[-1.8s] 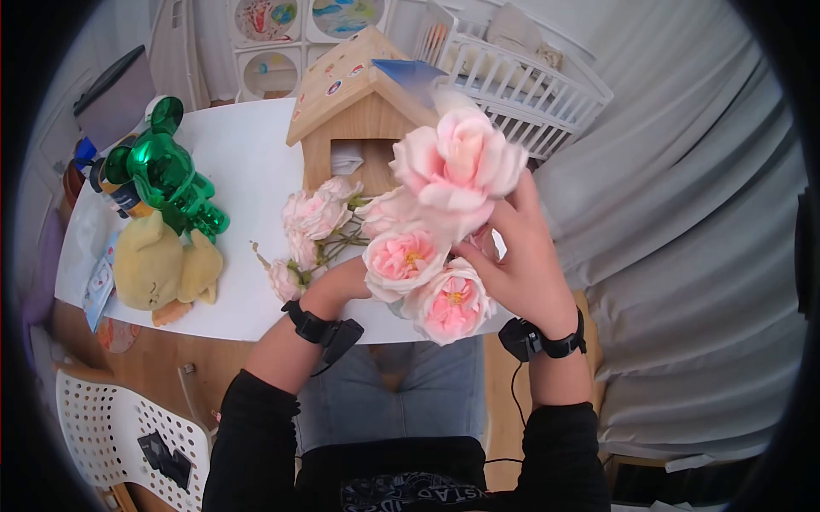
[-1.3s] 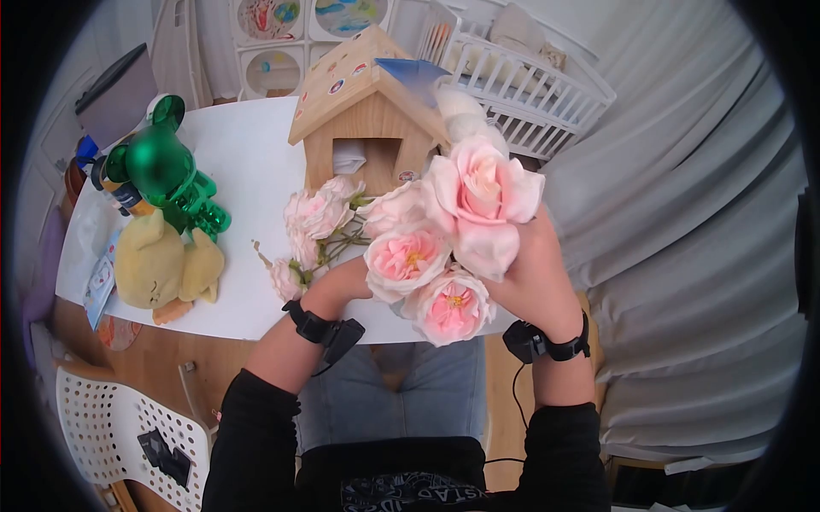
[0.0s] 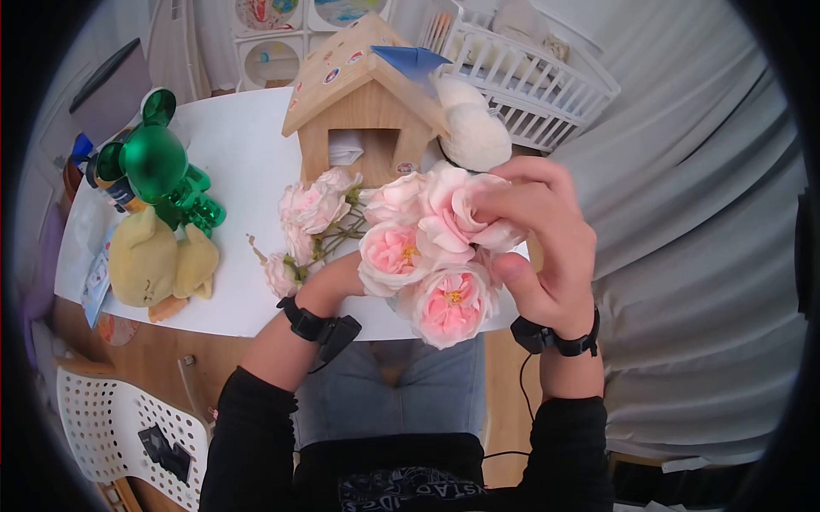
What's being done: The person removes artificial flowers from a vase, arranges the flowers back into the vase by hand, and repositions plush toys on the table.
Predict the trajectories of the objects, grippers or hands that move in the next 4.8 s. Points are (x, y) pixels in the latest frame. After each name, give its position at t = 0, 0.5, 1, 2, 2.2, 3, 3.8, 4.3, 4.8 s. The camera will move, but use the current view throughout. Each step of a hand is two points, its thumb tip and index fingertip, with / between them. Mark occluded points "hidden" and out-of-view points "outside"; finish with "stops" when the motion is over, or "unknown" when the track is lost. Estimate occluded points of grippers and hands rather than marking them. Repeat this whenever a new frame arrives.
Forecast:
pink artificial peony with yellow center: (314, 205) (314, 205) (318, 231) (338, 224) (355, 182) (455, 139) (597, 200) (537, 428) (520, 389)
right hand: (484, 256)/(483, 207) (442, 189)/(436, 179) (423, 220)/(416, 206) (414, 213)/(407, 197) (419, 212)/(412, 195) (418, 214)/(409, 195) (522, 204)/(517, 197) (421, 366)/(434, 363) (447, 300)/(469, 305)

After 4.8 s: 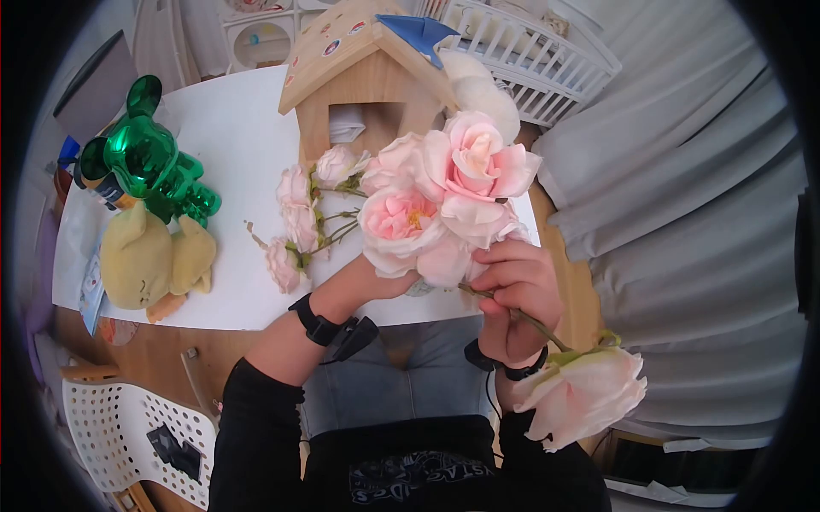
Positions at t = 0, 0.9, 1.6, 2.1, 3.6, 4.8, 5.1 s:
large pink artificial rose: (474, 160) (474, 160) (474, 160) (474, 160) (474, 160) (491, 195) (504, 201)
pink artificial peony with yellow center: (583, 394) (506, 382) (507, 316) (466, 293) stops
right hand: (471, 286)/(496, 291) (456, 281)/(466, 267) (459, 267)/(470, 248) (462, 260)/(500, 210) (461, 275)/(455, 271) (489, 246)/(506, 190) (545, 178)/(544, 166)

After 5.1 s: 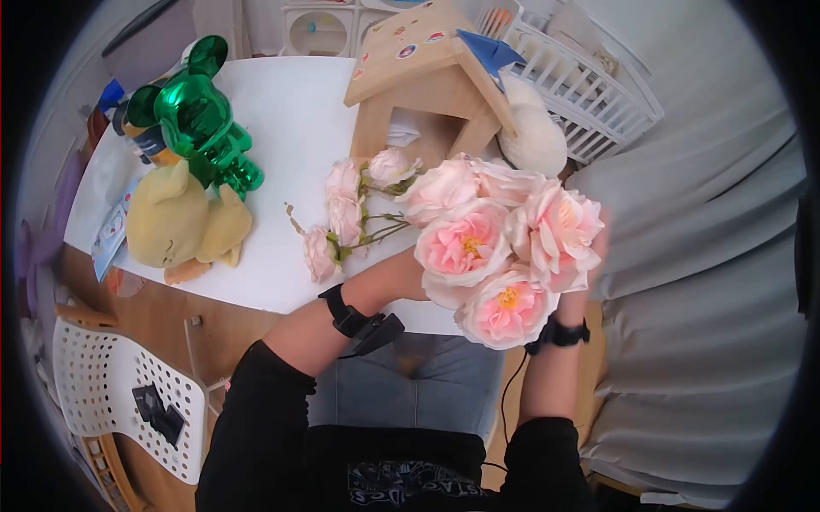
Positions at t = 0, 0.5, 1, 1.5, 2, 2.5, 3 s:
pale pink artificial rose: (389, 168) (389, 168) (405, 170) (467, 147) (603, 175) (639, 455) (565, 417)
left hand: (463, 290)/(486, 250) (467, 309)/(492, 258) (463, 287)/(485, 254) (466, 297)/(485, 254) (455, 290)/(482, 246) (464, 268)/(485, 227) (469, 263)/(486, 228)
right hand: (591, 216)/(590, 205) (537, 193)/(537, 183) (532, 208)/(531, 199) (528, 213)/(527, 205) (551, 212)/(552, 205) (562, 396)/(589, 395) (482, 342)/(505, 347)

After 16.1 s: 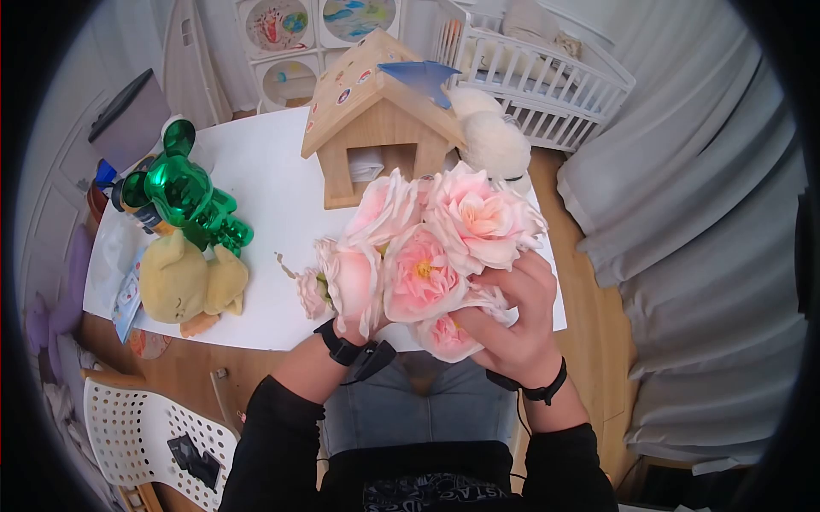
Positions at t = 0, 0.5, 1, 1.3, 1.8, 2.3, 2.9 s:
pink artificial peony with yellow center: (448, 333) (460, 335) (470, 332) stops
small pale pink flower sprig: (311, 293) (311, 293) (311, 293) (311, 293) (320, 263) (339, 194) (381, 149)
right hand: (462, 320)/(461, 316) (473, 316)/(478, 321) (470, 271)/(475, 245) (438, 236)/(441, 211) (437, 236)/(441, 210) (437, 237)/(440, 211) (448, 232)/(449, 205)

